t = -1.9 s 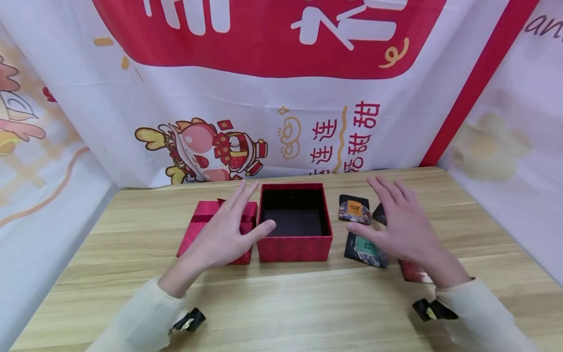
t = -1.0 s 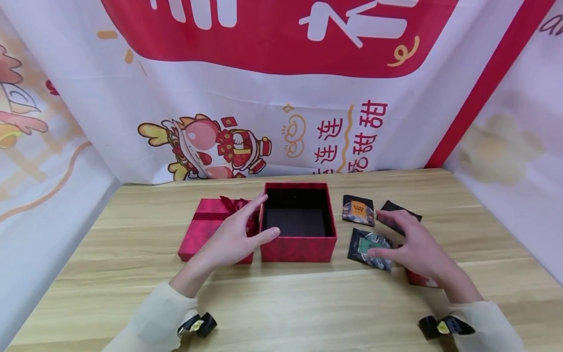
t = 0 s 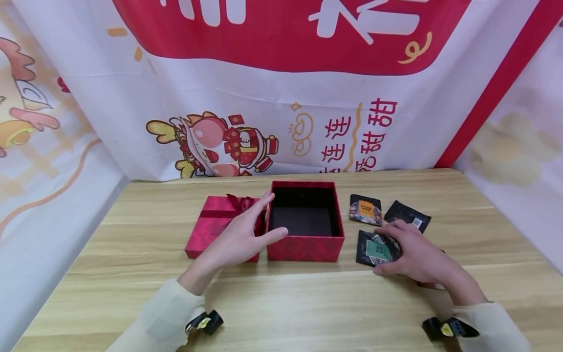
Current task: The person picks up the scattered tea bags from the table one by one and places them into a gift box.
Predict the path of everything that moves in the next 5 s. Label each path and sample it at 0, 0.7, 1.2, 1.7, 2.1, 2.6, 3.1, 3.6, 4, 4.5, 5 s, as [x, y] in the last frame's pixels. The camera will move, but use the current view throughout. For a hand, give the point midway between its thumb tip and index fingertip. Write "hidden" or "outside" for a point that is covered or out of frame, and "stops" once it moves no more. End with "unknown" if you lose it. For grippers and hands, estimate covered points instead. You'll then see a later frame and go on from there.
tea bag with green label: [377, 249] [378, 240] [381, 220] [370, 209] [348, 199] [324, 198] [307, 204] [303, 212] [304, 216] [299, 225] [302, 227]
right hand: [366, 249] [367, 237] [370, 218] [359, 206] [337, 196] [315, 196] [300, 202] [295, 209] [295, 214] [294, 217] [329, 180]

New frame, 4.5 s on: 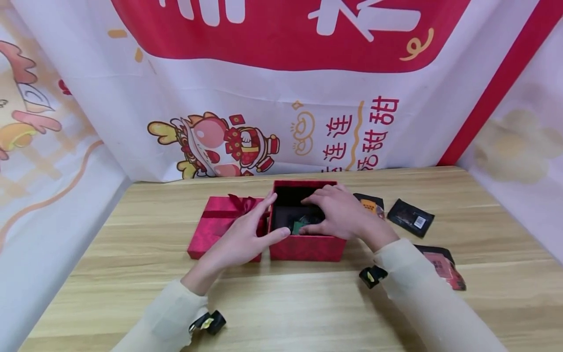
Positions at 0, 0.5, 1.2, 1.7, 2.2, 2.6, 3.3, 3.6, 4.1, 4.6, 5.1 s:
tea bag with orange label: [370, 206] [370, 206] [370, 206] [364, 209] [363, 210] [362, 209] [360, 186] [357, 184] [335, 189] [316, 198] [311, 206]
right hand: [296, 217] [331, 179] [357, 199] [359, 206] [358, 209] [357, 207] [355, 184] [351, 181] [330, 187] [313, 197] [307, 205]

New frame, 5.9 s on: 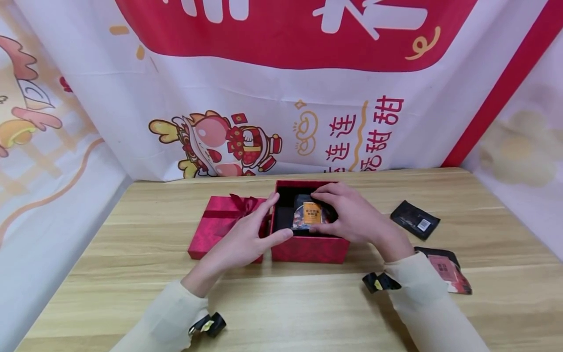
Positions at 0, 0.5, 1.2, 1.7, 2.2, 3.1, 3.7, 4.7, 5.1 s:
black tea bag with barcode: [415, 220] [415, 220] [415, 220] [415, 220] [415, 220] [411, 217] [410, 214] [385, 190] [367, 185]
right hand: [307, 211] [306, 211] [335, 189] [383, 179] [404, 198] [404, 216] [400, 213] [371, 189] [355, 184]

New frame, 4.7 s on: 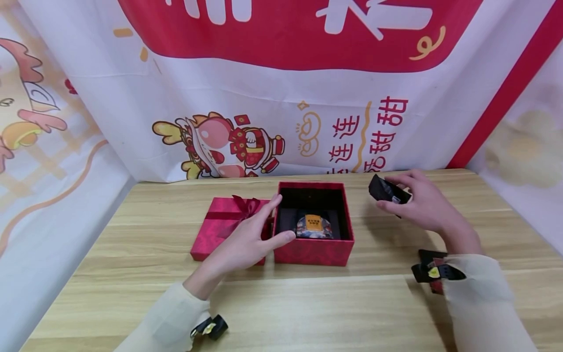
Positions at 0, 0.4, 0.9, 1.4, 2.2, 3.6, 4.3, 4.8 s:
black tea bag with barcode: [389, 193] [371, 187] [350, 186] [324, 195] [316, 209] [318, 232] stops
right hand: [375, 191] [358, 185] [337, 186] [314, 194] [307, 210] [344, 200] [409, 225] [435, 253]

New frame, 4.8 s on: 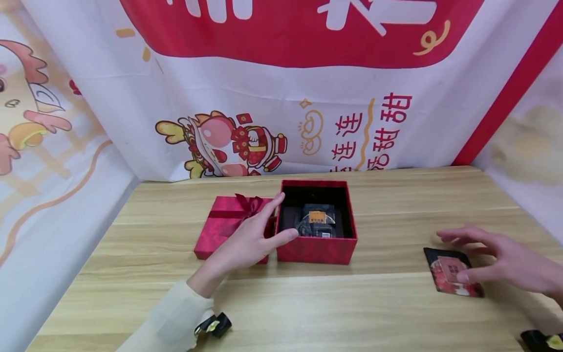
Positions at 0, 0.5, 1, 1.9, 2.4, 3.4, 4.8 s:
tea bag with red label: [452, 271] [453, 272] [448, 265] [446, 255] [428, 237] [363, 193] [307, 213]
right hand: [440, 252] [446, 270] [441, 264] [442, 258] [423, 238] [361, 194] [309, 211]

